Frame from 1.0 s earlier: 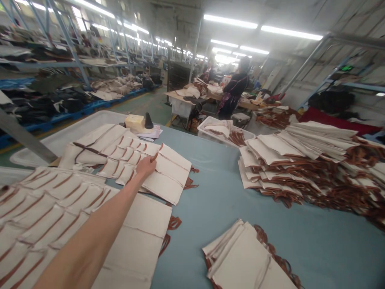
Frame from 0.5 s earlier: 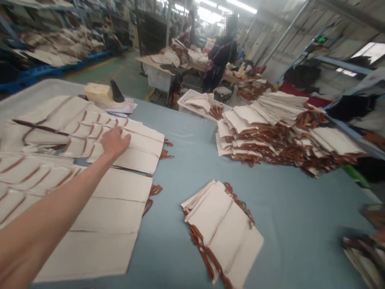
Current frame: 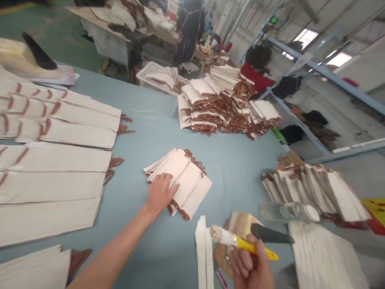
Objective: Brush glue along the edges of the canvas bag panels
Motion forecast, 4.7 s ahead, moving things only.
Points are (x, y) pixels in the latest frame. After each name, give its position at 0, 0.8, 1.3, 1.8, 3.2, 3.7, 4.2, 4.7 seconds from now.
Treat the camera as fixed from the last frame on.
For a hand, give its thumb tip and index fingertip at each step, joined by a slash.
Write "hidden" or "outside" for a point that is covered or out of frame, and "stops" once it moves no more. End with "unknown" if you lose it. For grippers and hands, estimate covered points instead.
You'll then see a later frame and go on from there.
yellow-handled glue brush: (242, 242) (244, 259) (242, 262) hidden hidden hidden hidden hidden
bunch of brown-trimmed canvas panels: (183, 183) (183, 183) (176, 193) (197, 253) outside hidden outside outside
left hand: (177, 186)/(174, 181) (169, 219)/(167, 215) (163, 198)/(157, 198) (170, 282)/outside unknown
right hand: (259, 240)/(246, 244) (262, 258)/(250, 257) (257, 259)/(245, 255) unknown

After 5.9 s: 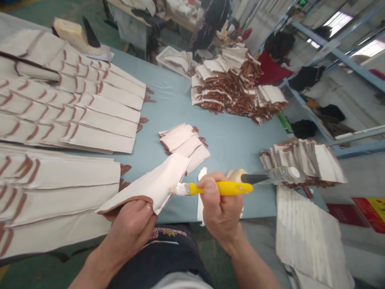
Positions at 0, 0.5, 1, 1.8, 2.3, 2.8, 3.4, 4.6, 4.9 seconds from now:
yellow-handled glue brush: (211, 189) (206, 205) (206, 199) (205, 235) (232, 238) (213, 163) hidden (217, 202) (202, 196)
bunch of brown-trimmed canvas panels: (153, 186) (159, 185) (167, 199) (168, 214) (167, 214) (172, 205) (149, 221) (158, 202) (160, 203)
left hand: (151, 205)/(155, 223) (148, 206)/(149, 226) (159, 205)/(167, 196) (163, 219)/(154, 213) (156, 227)/(151, 215) unknown
right hand: (204, 179)/(193, 190) (204, 195)/(189, 204) (212, 190)/(196, 199) (203, 246)/(183, 229) (216, 238)/(206, 223) (210, 161)/(196, 160) unknown

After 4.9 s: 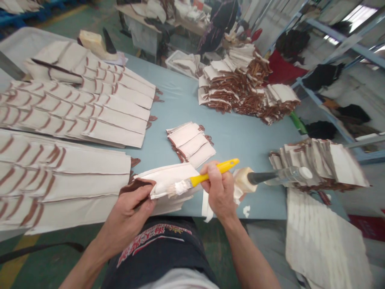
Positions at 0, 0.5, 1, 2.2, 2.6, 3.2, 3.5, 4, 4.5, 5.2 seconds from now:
yellow-handled glue brush: (203, 177) (205, 182) (193, 186) (204, 192) (197, 213) (205, 159) (206, 152) (205, 200) (204, 183) (199, 166)
bunch of brown-trimmed canvas panels: (165, 185) (167, 194) (164, 196) (155, 179) (156, 180) (173, 188) (177, 183) (158, 196) (157, 173) (171, 189)
left hand: (156, 196)/(164, 200) (165, 203)/(162, 196) (166, 199)/(163, 189) (157, 187)/(160, 200) (156, 195)/(164, 203) (160, 185)/(164, 183) (164, 197)/(170, 202) (156, 194)/(162, 204) (152, 191)/(160, 196) (156, 188)/(165, 193)
right hand: (206, 161)/(199, 178) (205, 178)/(192, 181) (195, 187)/(183, 190) (200, 185)/(190, 193) (188, 206)/(175, 214) (203, 155)/(195, 154) (210, 146)/(201, 149) (198, 196)/(187, 202) (202, 174)/(190, 187) (207, 152)/(194, 168)

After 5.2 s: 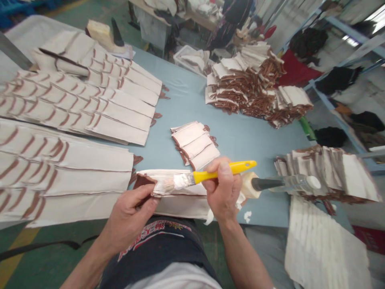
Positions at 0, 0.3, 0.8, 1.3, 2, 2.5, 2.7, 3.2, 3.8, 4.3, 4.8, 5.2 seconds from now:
yellow-handled glue brush: (208, 175) (214, 182) (205, 193) (204, 191) (209, 166) (214, 238) (197, 282) (196, 288) (205, 226) (212, 220) (205, 211) (197, 212)
bunch of brown-trimmed canvas panels: (174, 194) (156, 186) (168, 201) (177, 219) (181, 207) (159, 213) (163, 208) (162, 208) (165, 215) (172, 224) (177, 224) (172, 220)
left hand: (159, 194)/(168, 198) (161, 191)/(170, 196) (169, 199)/(173, 195) (170, 211)/(169, 204) (164, 217)/(171, 217) (160, 212)/(163, 227) (158, 216)/(160, 234) (156, 218)/(158, 235) (162, 218)/(169, 222) (166, 220)/(170, 224) (163, 216)/(166, 221) (160, 218)/(166, 206)
right hand: (218, 161)/(201, 175) (212, 179)/(196, 184) (203, 187)/(191, 192) (200, 190)/(189, 191) (209, 161)/(199, 161) (203, 238)/(190, 239) (183, 285)/(169, 271) outside/(172, 277) (201, 218)/(187, 224) (205, 215)/(192, 215) (199, 206)/(187, 207) (193, 212)/(182, 212)

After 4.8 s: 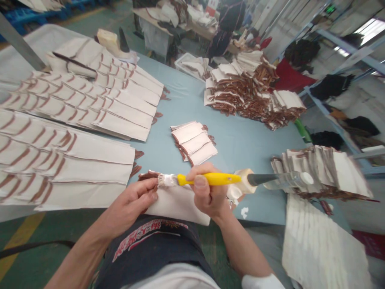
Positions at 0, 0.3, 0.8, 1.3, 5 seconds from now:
yellow-handled glue brush: (199, 180) (192, 181) (219, 199) (207, 170) hidden
bunch of brown-trimmed canvas panels: (174, 201) (170, 196) (172, 190) (173, 188) (147, 91)
left hand: (162, 192)/(165, 199) (160, 193)/(166, 185) (156, 187)/(164, 180) (161, 186)/(166, 192) (176, 108)/(174, 109)
right hand: (193, 174)/(184, 179) (188, 179)/(179, 183) (210, 195)/(198, 196) (201, 173)/(192, 166) unknown

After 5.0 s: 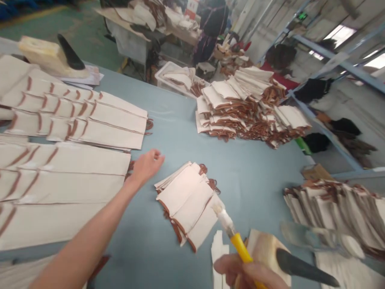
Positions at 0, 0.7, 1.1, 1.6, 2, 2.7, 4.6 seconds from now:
bunch of brown-trimmed canvas panels: (185, 197) (189, 195) (200, 250) hidden hidden hidden hidden
left hand: (162, 157)/(159, 157) (174, 199)/(171, 198) (192, 272)/(185, 253) outside unknown

